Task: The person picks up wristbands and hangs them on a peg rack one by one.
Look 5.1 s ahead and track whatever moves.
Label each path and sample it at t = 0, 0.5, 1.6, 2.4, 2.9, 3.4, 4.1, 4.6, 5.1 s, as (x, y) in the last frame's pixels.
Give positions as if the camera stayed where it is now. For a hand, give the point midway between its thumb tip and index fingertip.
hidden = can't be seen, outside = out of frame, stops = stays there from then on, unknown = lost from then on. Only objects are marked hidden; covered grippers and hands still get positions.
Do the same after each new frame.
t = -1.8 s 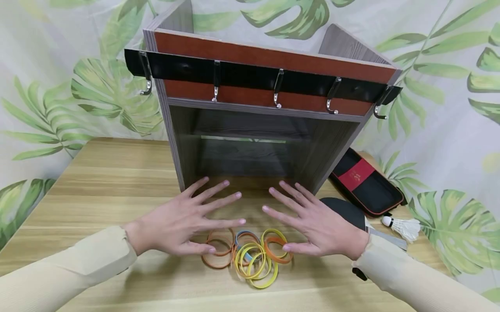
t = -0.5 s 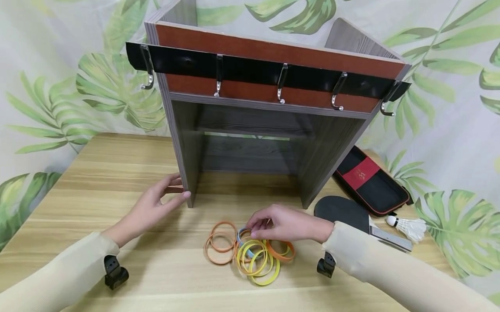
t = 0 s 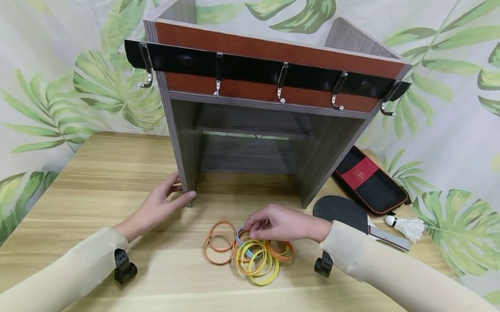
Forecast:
orange silicone wristband: (249, 254) (249, 250) (215, 218) (145, 139) (144, 104) (150, 108) stops
right hand: (239, 234) (241, 233) (223, 204) (172, 144) (166, 123) (169, 128) (222, 170) (244, 228) (244, 241)

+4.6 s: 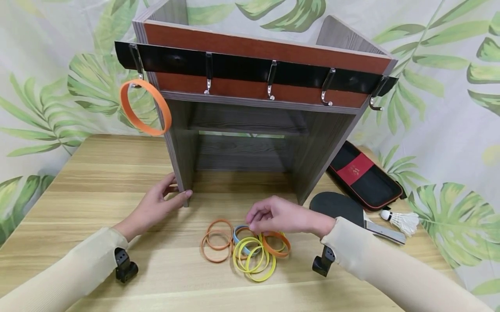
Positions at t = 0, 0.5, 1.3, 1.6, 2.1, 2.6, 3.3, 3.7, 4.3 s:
yellow silicone wristband: (248, 255) (248, 255) (248, 249) (243, 243) (228, 221) (212, 182) (205, 120) (202, 111) (206, 112)
right hand: (241, 225) (241, 239) (240, 234) (238, 228) (229, 206) (221, 170) (222, 125) (218, 120) (220, 127)

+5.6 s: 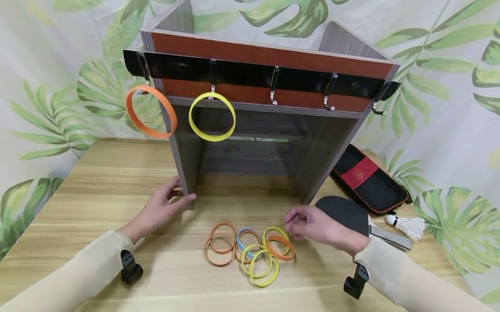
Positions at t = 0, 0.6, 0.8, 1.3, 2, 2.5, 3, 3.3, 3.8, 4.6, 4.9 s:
orange silicone wristband: (280, 248) (281, 248) (281, 248) (282, 222) (274, 162) (273, 122) (269, 119) stops
right hand: (276, 226) (279, 243) (280, 243) (284, 221) (282, 160) (282, 132) (275, 131) (273, 136) (261, 174) (260, 249) (260, 252)

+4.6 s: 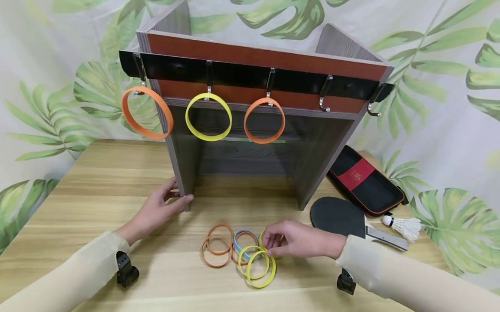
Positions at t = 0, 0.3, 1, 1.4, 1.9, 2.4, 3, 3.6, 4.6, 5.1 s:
yellow silicone wristband: (261, 270) (261, 269) (269, 270) (271, 263) (265, 245) (276, 197) (312, 143) (314, 122) stops
right hand: (257, 250) (257, 253) (261, 251) (262, 247) (262, 228) (281, 187) (316, 138) (317, 129) (305, 144) (276, 192)

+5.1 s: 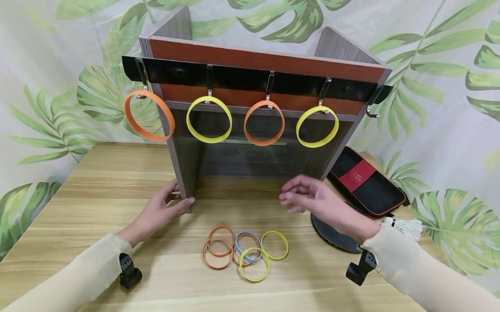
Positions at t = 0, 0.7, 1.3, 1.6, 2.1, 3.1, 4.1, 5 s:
yellow silicone wristband: (274, 245) (275, 245) (276, 245) (276, 246) (281, 233) (347, 157) (362, 130) (360, 130)
right hand: (276, 193) (269, 233) (271, 232) (269, 233) (281, 222) (352, 162) (358, 141) (295, 191)

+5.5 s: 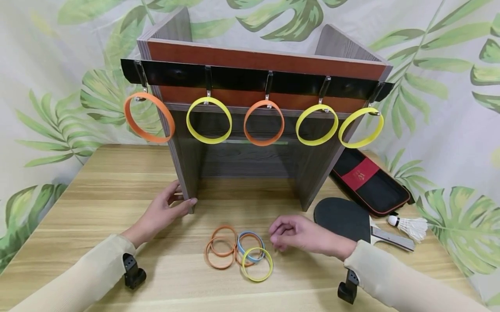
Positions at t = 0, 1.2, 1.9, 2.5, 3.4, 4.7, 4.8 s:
yellow silicone wristband: (257, 264) (252, 256) (197, 212) (144, 130) (143, 116) stops
right hand: (262, 236) (252, 243) (209, 204) (166, 143) (155, 137) (200, 222) (204, 226)

